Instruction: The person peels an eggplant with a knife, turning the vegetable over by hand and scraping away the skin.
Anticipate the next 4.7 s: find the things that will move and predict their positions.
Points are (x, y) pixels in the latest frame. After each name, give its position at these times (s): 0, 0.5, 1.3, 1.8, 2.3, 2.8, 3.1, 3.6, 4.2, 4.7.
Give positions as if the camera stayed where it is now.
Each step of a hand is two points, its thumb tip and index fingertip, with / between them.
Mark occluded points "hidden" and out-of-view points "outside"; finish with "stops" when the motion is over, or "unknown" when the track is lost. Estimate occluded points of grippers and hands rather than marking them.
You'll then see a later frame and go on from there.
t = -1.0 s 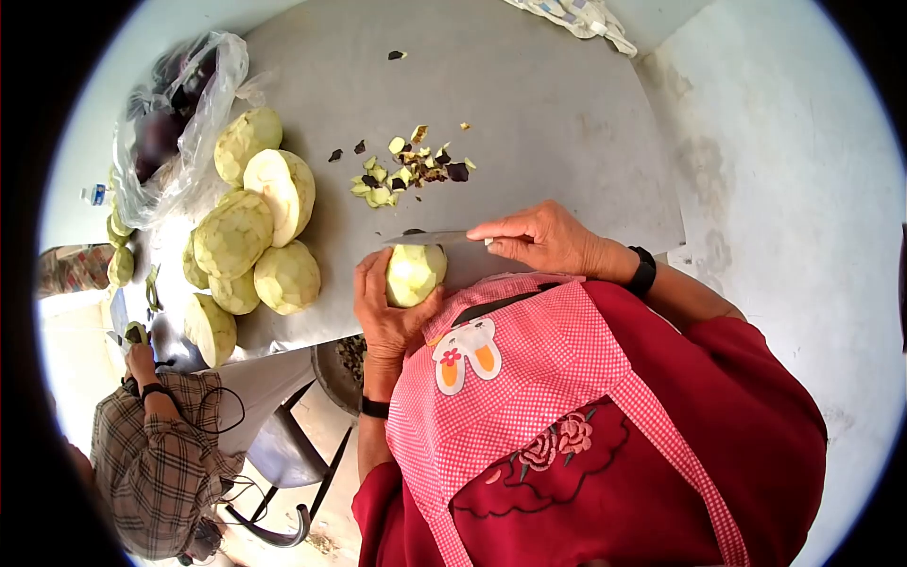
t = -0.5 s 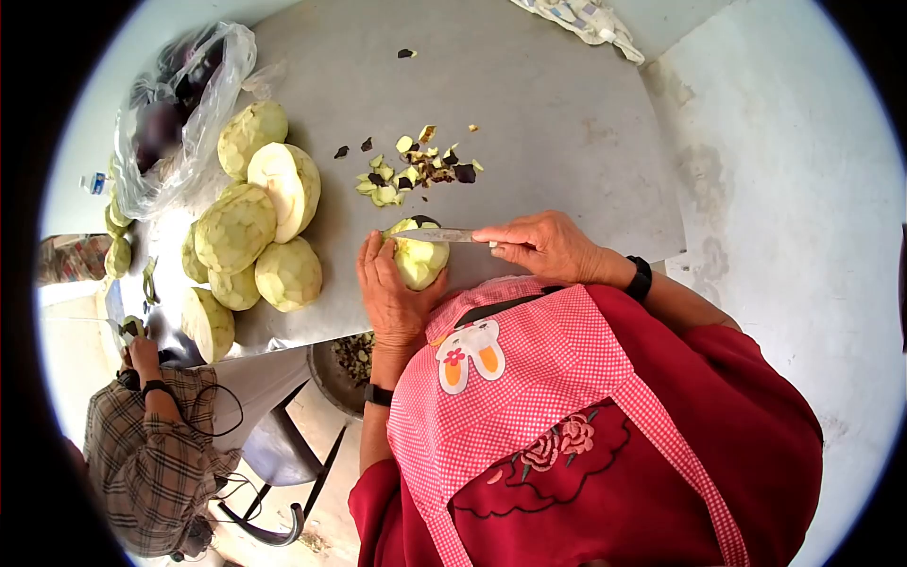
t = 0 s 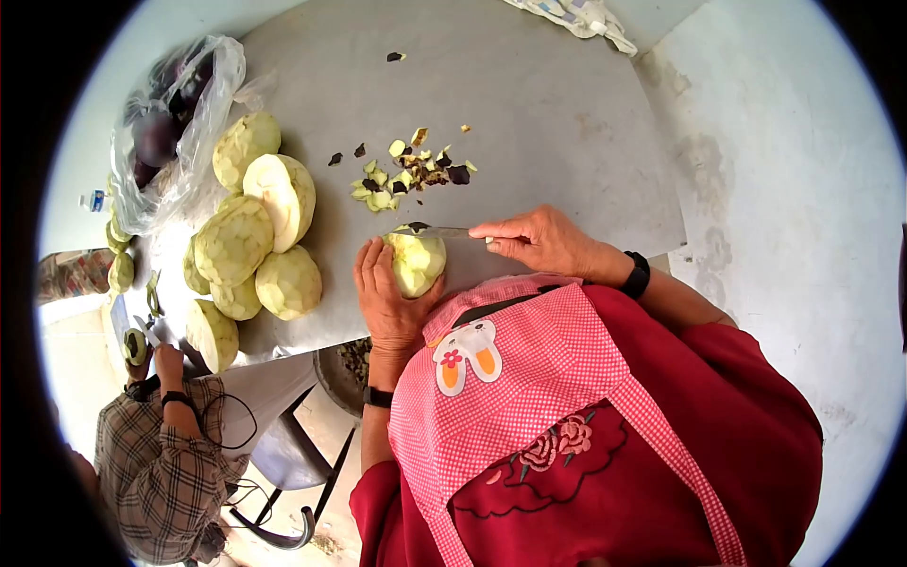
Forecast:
partly peeled round eggplant: (415, 261) (422, 262) (372, 280) (361, 277) (367, 274) (369, 269) (370, 268) (378, 270) (390, 274) (398, 265)
small kitchen knife: (459, 232) (471, 230) (444, 235) (401, 273) (391, 283) (393, 283) (396, 274) (401, 274) (434, 242) (424, 277)
left hand: (433, 272)/(392, 241) (440, 273)/(403, 242) (395, 291)/(340, 259) (390, 278)/(335, 262) (401, 282)/(341, 260) (404, 279)/(344, 251) (406, 275)/(354, 253) (413, 273)/(367, 253) (418, 283)/(363, 252) (434, 275)/(376, 248)
right hand: (490, 244)/(470, 230) (497, 239)/(480, 227) (475, 245)/(455, 230) (441, 282)/(415, 270) (431, 292)/(405, 278) (435, 297)/(403, 281) (438, 286)/(405, 271) (441, 282)/(411, 267) (466, 258)/(446, 239) (462, 292)/(436, 273)

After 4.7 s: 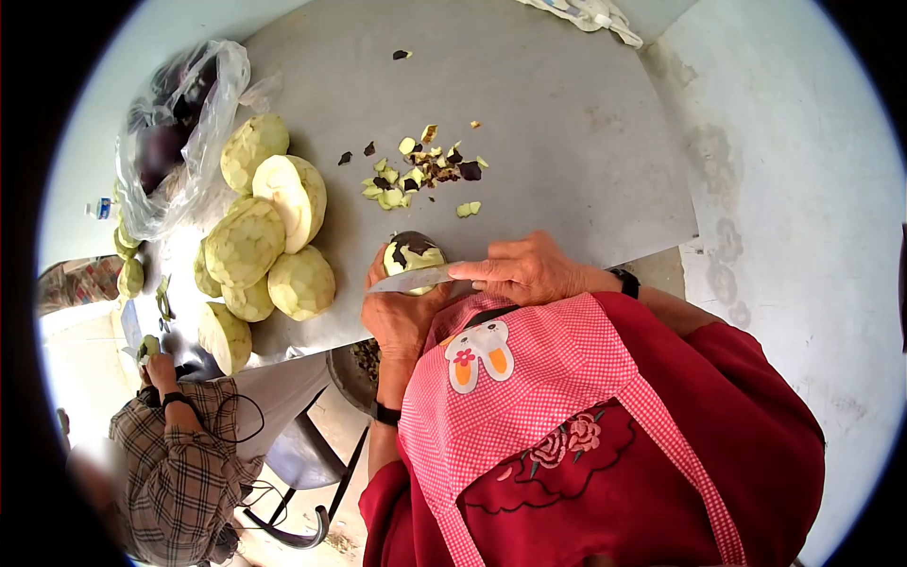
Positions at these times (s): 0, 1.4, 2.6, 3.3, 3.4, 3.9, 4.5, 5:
small kitchen knife: (439, 274) (484, 211) (450, 255) (460, 242) (460, 242) (450, 254) (449, 245) (459, 228)
right hand: (478, 288)/(451, 269) (505, 227)/(482, 218) (486, 262)/(461, 252) (494, 252)/(473, 234) (492, 246)/(468, 231) (487, 263)/(463, 249) (485, 256)/(462, 240) (489, 231)/(465, 221)

